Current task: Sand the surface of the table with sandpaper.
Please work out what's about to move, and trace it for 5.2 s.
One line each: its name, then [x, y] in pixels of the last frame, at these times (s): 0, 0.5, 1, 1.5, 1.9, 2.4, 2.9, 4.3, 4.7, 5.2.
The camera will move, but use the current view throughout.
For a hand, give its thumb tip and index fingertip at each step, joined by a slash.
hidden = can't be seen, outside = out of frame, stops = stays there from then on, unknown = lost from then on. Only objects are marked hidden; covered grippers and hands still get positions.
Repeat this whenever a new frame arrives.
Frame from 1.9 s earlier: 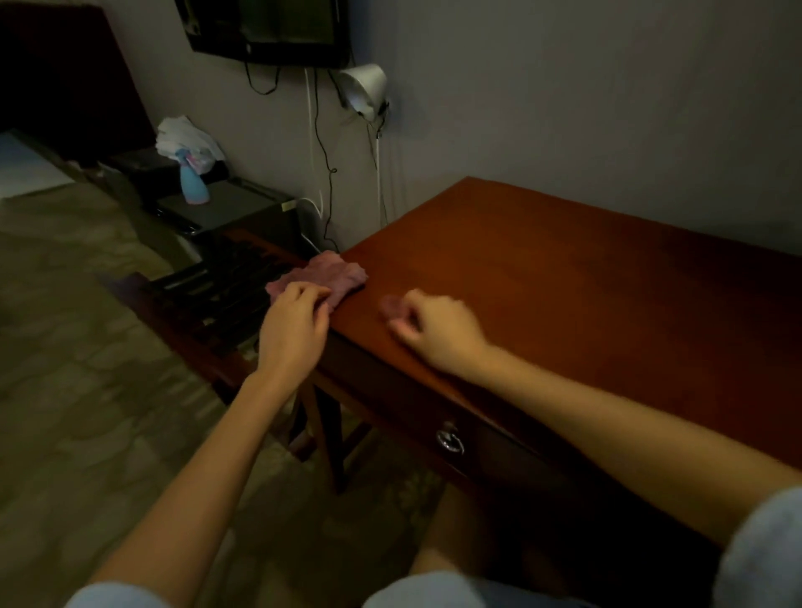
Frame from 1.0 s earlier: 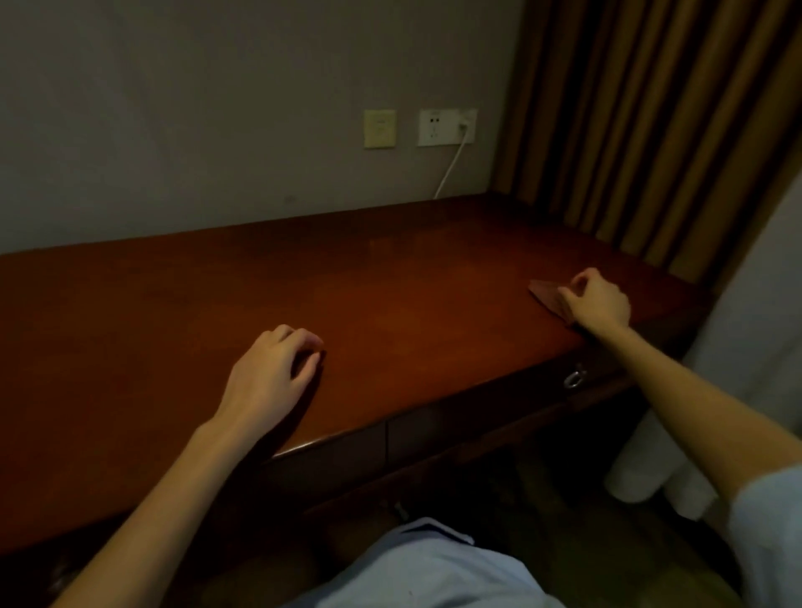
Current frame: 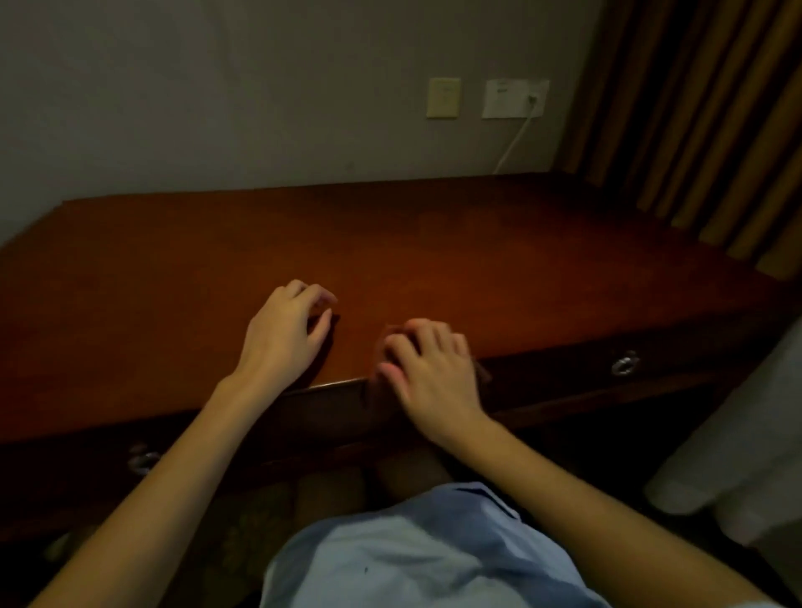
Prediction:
reddish-brown sandpaper: [393, 360] [72, 422] [19, 421] [317, 253] [105, 406] [186, 235] [216, 196] [25, 234] outside outside
left hand: [330, 305]/[335, 293] outside outside outside/[13, 348] [43, 322]/[51, 308] [59, 286]/[63, 275] [32, 290]/[20, 268] [15, 263]/[5, 264] outside outside
right hand: [382, 362]/[389, 347] [81, 432]/[76, 398] [30, 440]/[29, 408] [318, 250]/[324, 236] [133, 406]/[84, 383] [197, 254]/[176, 238] [226, 200]/[212, 199] [51, 226]/[16, 212] outside [16, 284]/[9, 270]

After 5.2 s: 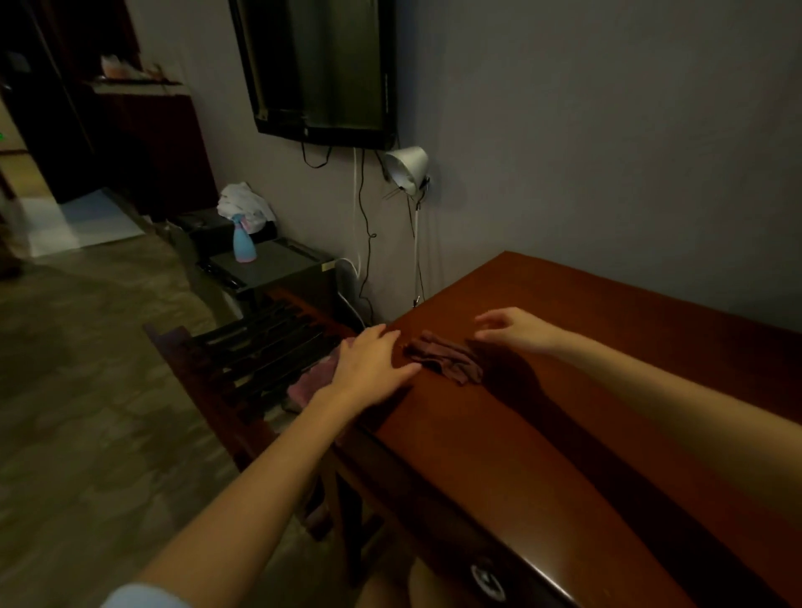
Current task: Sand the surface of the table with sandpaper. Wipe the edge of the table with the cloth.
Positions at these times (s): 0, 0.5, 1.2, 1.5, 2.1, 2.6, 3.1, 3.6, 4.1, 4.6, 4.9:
pink cloth: [321, 376] [355, 397] [326, 397] [285, 400] [245, 396] [309, 351] [431, 377] [416, 370] [421, 342] [431, 382] [425, 357]
reddish-brown sandpaper: [445, 357] [432, 316] [425, 402] [420, 407] [334, 372] [328, 381] [321, 393] [321, 393] [301, 389] [361, 361] [290, 351]
left hand: [420, 360]/[398, 322] [387, 314]/[397, 307] [333, 395]/[295, 385] [295, 400]/[259, 376] [255, 397]/[220, 370] [308, 336]/[285, 323] [418, 373]/[422, 363] [431, 381]/[449, 363] [376, 382]/[396, 361] [360, 368]/[351, 339] [270, 354]/[271, 344]
right hand: [473, 334]/[470, 316] [448, 308]/[445, 297] [411, 401]/[368, 382] [392, 365]/[371, 346] [322, 381]/[310, 355] [327, 314]/[323, 343] [432, 343]/[416, 346] [431, 375]/[415, 344] [443, 338]/[418, 318] [448, 388]/[437, 357] [435, 356]/[430, 347]

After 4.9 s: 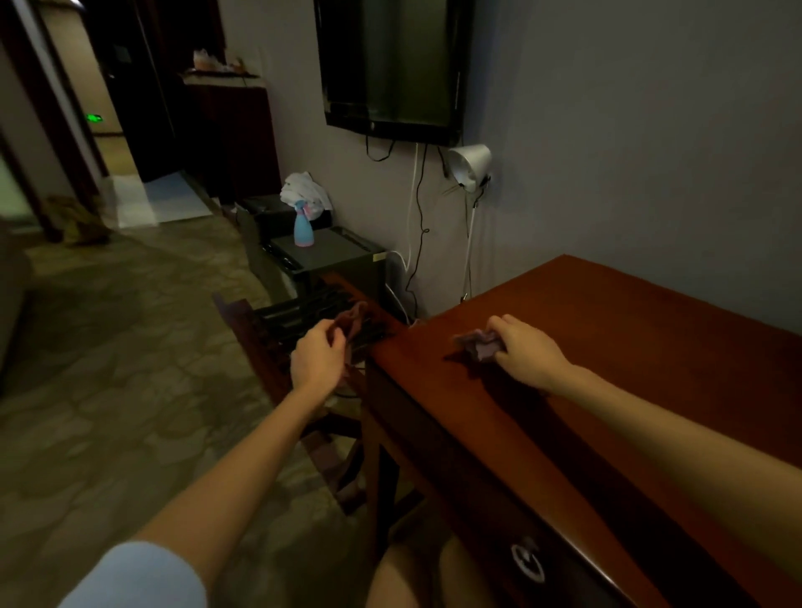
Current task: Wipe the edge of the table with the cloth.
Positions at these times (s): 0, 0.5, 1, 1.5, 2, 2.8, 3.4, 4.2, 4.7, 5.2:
pink cloth: [480, 345] [372, 367] [384, 363] [364, 341] [365, 358] [391, 336] [406, 327] [424, 336] [369, 356] [386, 388]
reddish-brown sandpaper: [351, 326] [318, 345] [302, 351] [314, 352] [310, 358] [342, 328] [324, 338] [335, 341] [316, 347] [347, 326]
left hand: [335, 326]/[335, 318] [309, 353]/[307, 328] [292, 360]/[291, 335] [306, 357]/[304, 334] [307, 365]/[305, 344] [337, 335]/[335, 315] [323, 342]/[322, 322] [335, 345]/[333, 325] [318, 353]/[317, 332] [348, 331]/[346, 310]
right hand: [489, 346]/[484, 337] [381, 366]/[374, 361] [388, 366]/[387, 363] [367, 339]/[369, 339] [370, 359]/[367, 355] [392, 335]/[394, 335] [410, 328]/[409, 327] [430, 340]/[429, 337] [375, 357]/[371, 351] [386, 384]/[385, 379]

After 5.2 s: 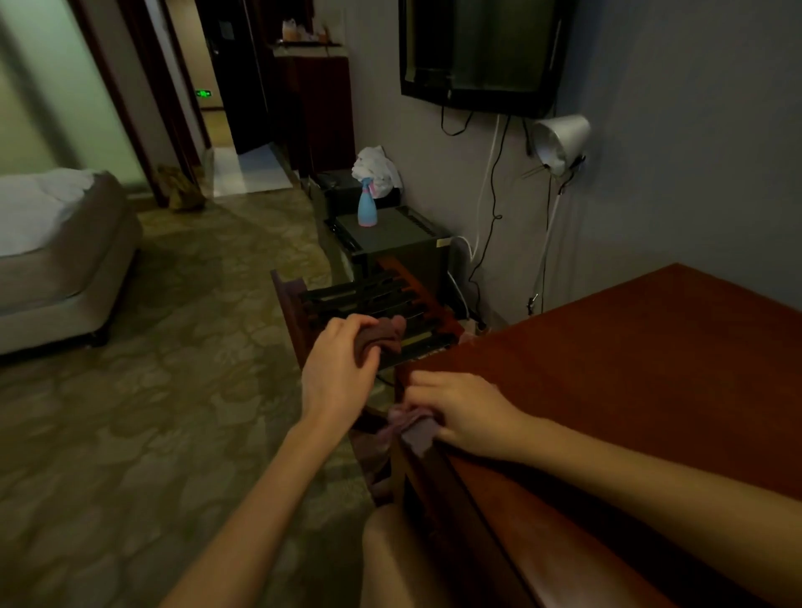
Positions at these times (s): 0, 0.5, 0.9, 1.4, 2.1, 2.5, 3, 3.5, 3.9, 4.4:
pink cloth: [411, 425] [459, 401] [480, 337] [535, 371] [489, 312] [509, 325] [521, 314] [502, 317] [559, 318] [555, 352]
reddish-brown sandpaper: [380, 336] [371, 346] [388, 345] [462, 361] [412, 383] stops
left hand: [377, 347]/[377, 321] [370, 356]/[368, 329] [389, 354]/[385, 328] [483, 357]/[462, 351] [471, 326]/[460, 337] [472, 325]/[461, 323] stops
right hand: [412, 421]/[412, 414] [463, 403]/[462, 401] [485, 341]/[487, 338] [542, 374]/[537, 368] [497, 315]/[498, 309] [513, 334]/[516, 329] [527, 320]/[531, 318] [510, 323]/[512, 321] [555, 301]/[557, 282] [552, 353]/[538, 307]

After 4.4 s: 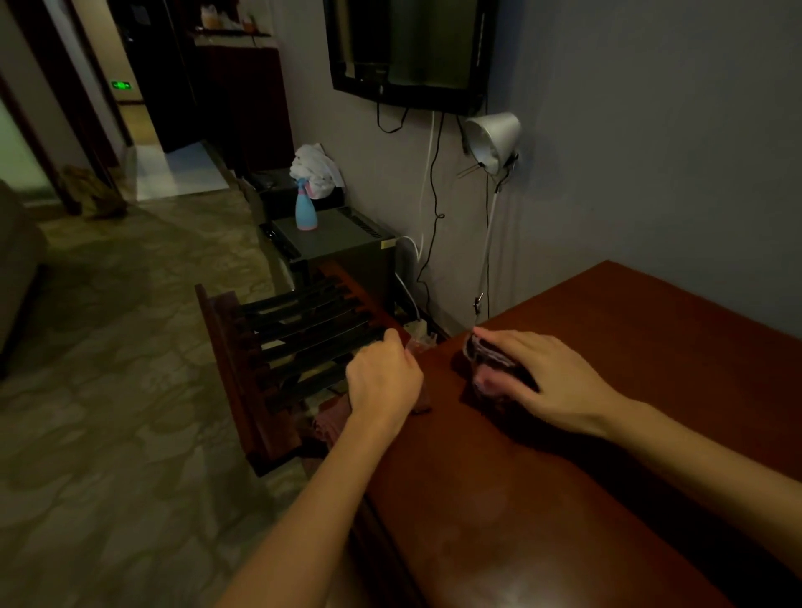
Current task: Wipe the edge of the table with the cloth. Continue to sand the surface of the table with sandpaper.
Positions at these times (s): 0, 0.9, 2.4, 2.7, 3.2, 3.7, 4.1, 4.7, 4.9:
pink cloth: [491, 372] [451, 345] [458, 334] [466, 312] [517, 305] [529, 312] [519, 294] [544, 283] [531, 298]
left hand: [405, 341]/[398, 344] [405, 342]/[398, 344] [404, 344]/[395, 342] [424, 330]/[420, 329] [449, 318]/[439, 329] [460, 318]/[449, 319] [468, 313]/[457, 313] [497, 301]/[487, 310] [497, 300]/[489, 308]
right hand: [486, 376]/[472, 322] [425, 336]/[449, 331] [448, 331]/[459, 332] [452, 308]/[467, 313] [505, 298]/[517, 304] [519, 303]/[530, 310] [511, 287]/[523, 294] [538, 277]/[548, 283] [524, 291]/[536, 296]

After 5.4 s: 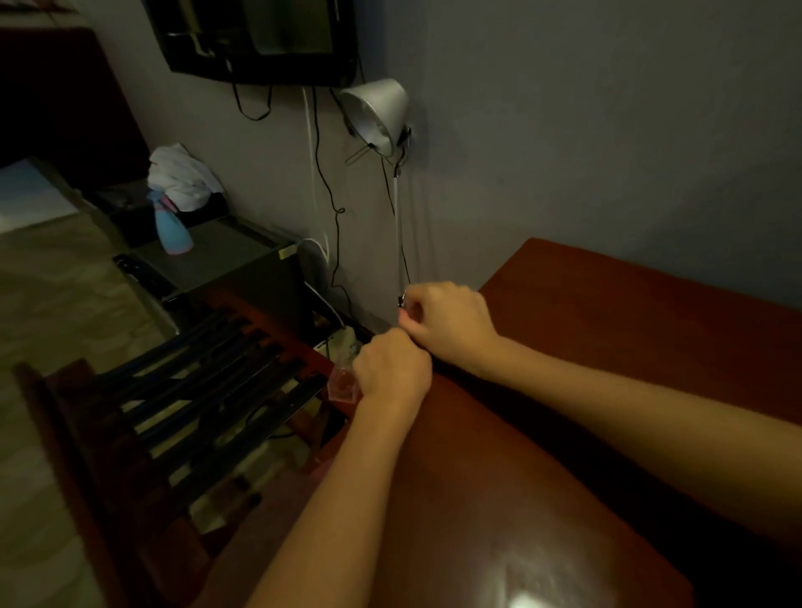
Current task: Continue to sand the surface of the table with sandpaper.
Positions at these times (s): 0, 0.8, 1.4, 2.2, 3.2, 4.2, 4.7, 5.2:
pink cloth: [415, 313] [485, 276] [494, 293] [497, 262] [539, 247] [560, 259] [571, 258] [564, 246]
left hand: [400, 338]/[396, 339] [443, 317]/[415, 343] [445, 324]/[435, 337] [454, 324]/[445, 336] [458, 322]/[449, 335] stops
right hand: [404, 305]/[420, 316] [477, 273]/[489, 280] [477, 296]/[502, 299] [496, 269]/[507, 260] [562, 240]/[535, 242] [565, 261]/[545, 254] [585, 255]/[560, 254] [592, 238]/[562, 241]

